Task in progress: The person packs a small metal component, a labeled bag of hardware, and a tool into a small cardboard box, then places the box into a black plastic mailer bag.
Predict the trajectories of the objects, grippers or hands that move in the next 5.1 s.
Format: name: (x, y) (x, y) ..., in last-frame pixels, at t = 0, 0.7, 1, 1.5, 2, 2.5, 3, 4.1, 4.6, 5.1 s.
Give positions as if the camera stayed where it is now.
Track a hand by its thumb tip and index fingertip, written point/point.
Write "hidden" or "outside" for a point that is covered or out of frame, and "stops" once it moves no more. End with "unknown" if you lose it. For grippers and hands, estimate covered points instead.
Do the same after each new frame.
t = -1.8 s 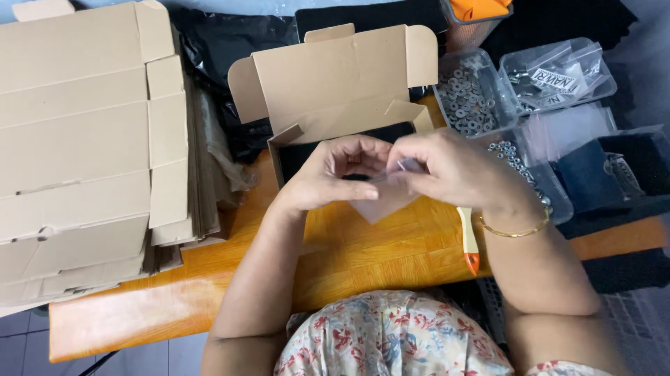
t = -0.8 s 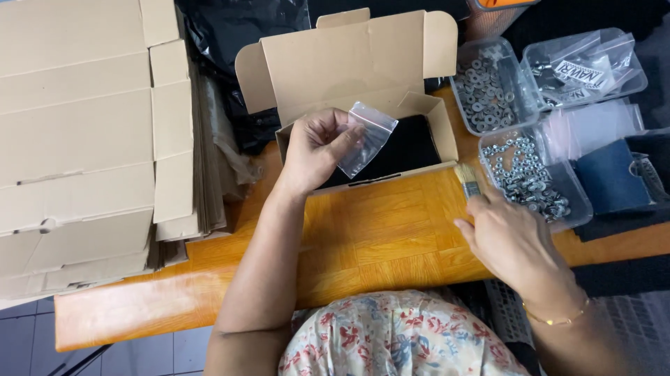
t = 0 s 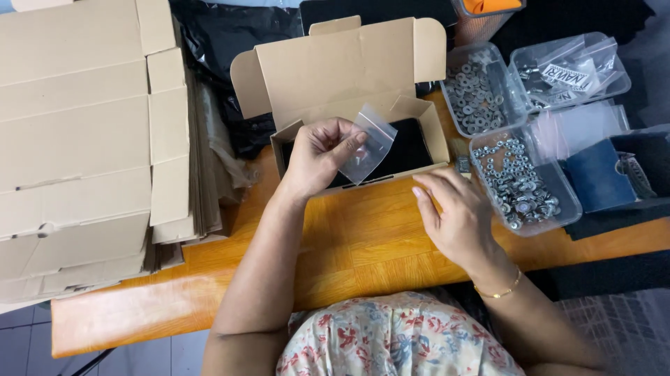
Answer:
small clear zip bag: (366, 144) (345, 124) (331, 101) (332, 99) (320, 105) (325, 99) (323, 109) (347, 138) (345, 127) (345, 140)
left hand: (363, 140)/(364, 140) (333, 118)/(330, 111) (334, 107)/(327, 108) (333, 113)/(337, 122) (336, 116)/(335, 122) (345, 117)/(347, 124) (348, 125)/(347, 127) (367, 159)/(343, 122) (347, 143)/(338, 131) (347, 146)/(341, 136)
right hand: (417, 188)/(414, 177) (359, 110)/(359, 115) (349, 101)/(348, 105) (339, 124)/(336, 116) (336, 123)/(340, 120) (342, 124)/(343, 123) (354, 115)/(349, 122) (357, 129)/(362, 119) (336, 142)/(337, 145) (341, 147)/(353, 153)

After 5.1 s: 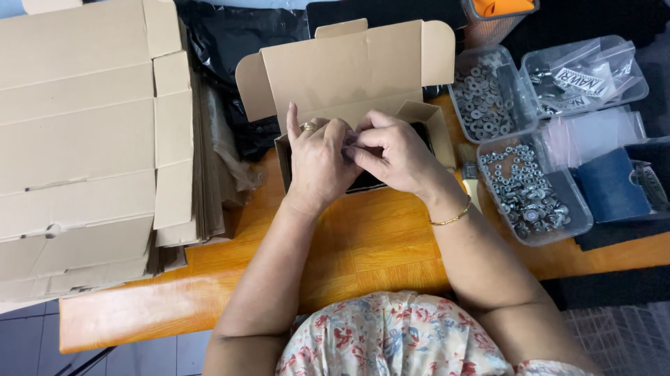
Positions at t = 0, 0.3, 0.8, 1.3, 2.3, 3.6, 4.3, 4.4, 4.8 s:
small clear zip bag: (350, 144) (342, 141) (349, 142) (352, 141) (342, 137) (361, 143) (372, 124) (372, 119) (359, 141)
left hand: (352, 150)/(346, 140) (358, 148)/(334, 136) (362, 153)/(338, 134) (355, 147)/(343, 140) (362, 143)/(336, 133) (380, 161)/(359, 127) (380, 154)/(366, 131) (387, 164)/(356, 110) (377, 158)/(358, 131)
right hand: (346, 152)/(358, 158) (371, 136)/(375, 131) (372, 144)/(377, 140) (348, 146)/(348, 132) (362, 143)/(366, 136) (369, 125)/(374, 135) (380, 115)/(390, 114) (371, 124)/(381, 121) (354, 148)/(361, 139)

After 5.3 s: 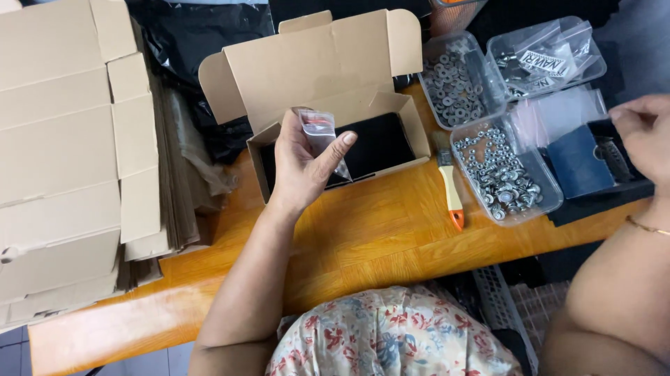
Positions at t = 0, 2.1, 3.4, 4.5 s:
small clear zip bag: (322, 139) (335, 140) (341, 144) (326, 138)
white NAWRI label: hidden (596, 113) (355, 107) (332, 129)
left hand: (350, 135)/(323, 128) (367, 148)/(337, 140) (367, 154)/(335, 139) (353, 148)/(328, 131)
right hand: (616, 108)/(610, 113) (619, 121)/(619, 93) (346, 102)/(344, 98) (325, 123)/(325, 114)

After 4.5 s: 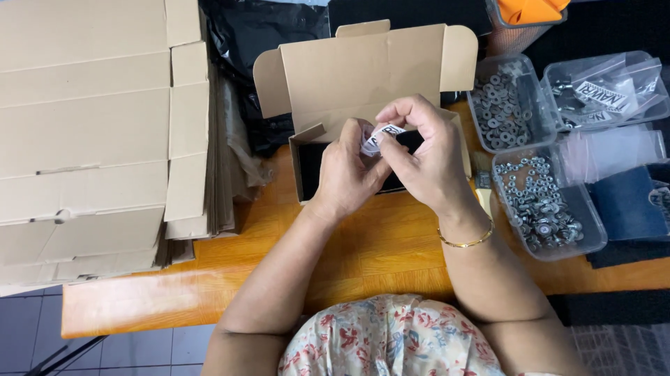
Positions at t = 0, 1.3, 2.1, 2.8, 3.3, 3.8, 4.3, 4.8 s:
small clear zip bag: (370, 143) (370, 136) (382, 115) (386, 109) (388, 112) (384, 111) (379, 111) (371, 113)
white NAWRI label: (383, 136) (372, 139) (384, 122) (389, 118) (386, 124) (385, 118) (383, 121) (369, 123)
left hand: (395, 156)/(373, 136) (394, 153)/(367, 129) (373, 133)/(364, 119) (366, 127)/(362, 108) (361, 126)/(356, 108) (370, 134)/(352, 101) (370, 132)/(349, 102) (374, 132)/(357, 112)
right hand: (377, 129)/(379, 120) (372, 139)/(381, 152) (387, 111)/(389, 135) (401, 102)/(399, 123) (394, 106)/(399, 130) (394, 105)/(399, 126) (390, 101)/(390, 126) (385, 106)/(390, 136)

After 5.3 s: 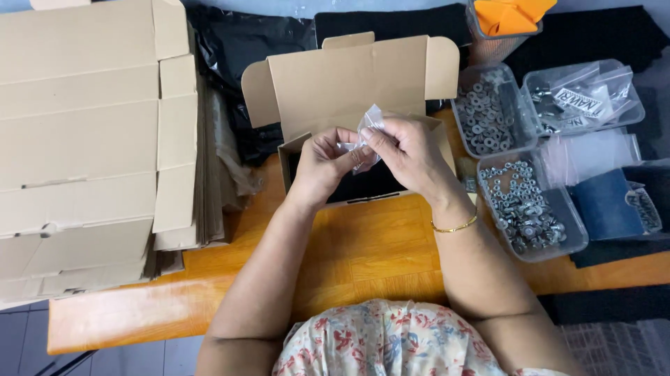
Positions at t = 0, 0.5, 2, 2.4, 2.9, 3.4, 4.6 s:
white NAWRI label: (365, 141) (372, 139) (357, 155) (356, 153) (361, 152) (360, 151) (359, 160)
left hand: (377, 150)/(369, 142) (379, 154)/(371, 149) (373, 138)/(371, 145) (355, 128)/(357, 127) (362, 133)/(360, 131) (362, 133)/(361, 133) (366, 135)/(366, 138)
right hand: (363, 122)/(369, 147) (377, 125)/(383, 129) (383, 124)/(388, 131) (377, 133)/(384, 139) (379, 131)/(383, 133) (376, 134)/(382, 135) (367, 138)/(370, 137)

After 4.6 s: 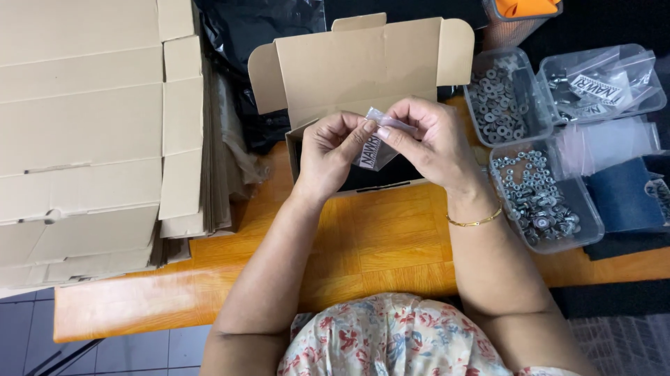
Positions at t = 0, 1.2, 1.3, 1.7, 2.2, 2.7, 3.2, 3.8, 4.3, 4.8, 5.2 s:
small clear zip bag: (381, 140) (391, 145) (393, 143) (391, 142) (374, 142) (372, 147) (374, 148) (381, 167) (383, 175) stops
open small cardboard box: (364, 106) (364, 106) (364, 106) (364, 106) (364, 106) (364, 106) (364, 106) (369, 130) (368, 136) stops
white NAWRI label: (371, 149) (386, 143) (387, 141) (390, 137) (371, 141) (370, 146) (373, 147) (377, 166) (379, 173) stops
orange plastic scraper tool: hidden hidden hidden hidden hidden hidden hidden (533, 1) (533, 1) (533, 1) outside
left hand: (378, 123)/(378, 127) (389, 150)/(387, 147) (388, 149)/(386, 145) (378, 142)/(375, 133) (355, 143)/(349, 117) (354, 155)/(346, 136) (369, 163)/(355, 137) (361, 185)/(346, 163) (362, 172)/(351, 144) (352, 135)/(337, 113) (370, 142)/(364, 123)
right hand: (379, 126)/(383, 125) (395, 116)/(400, 122) (395, 118)/(399, 121) (402, 109)/(402, 111) (386, 137)/(383, 123) (386, 140)/(383, 125) (384, 163)/(384, 160) (367, 216)/(371, 213) (424, 185)/(420, 173) (554, 23)/(563, 8) outside

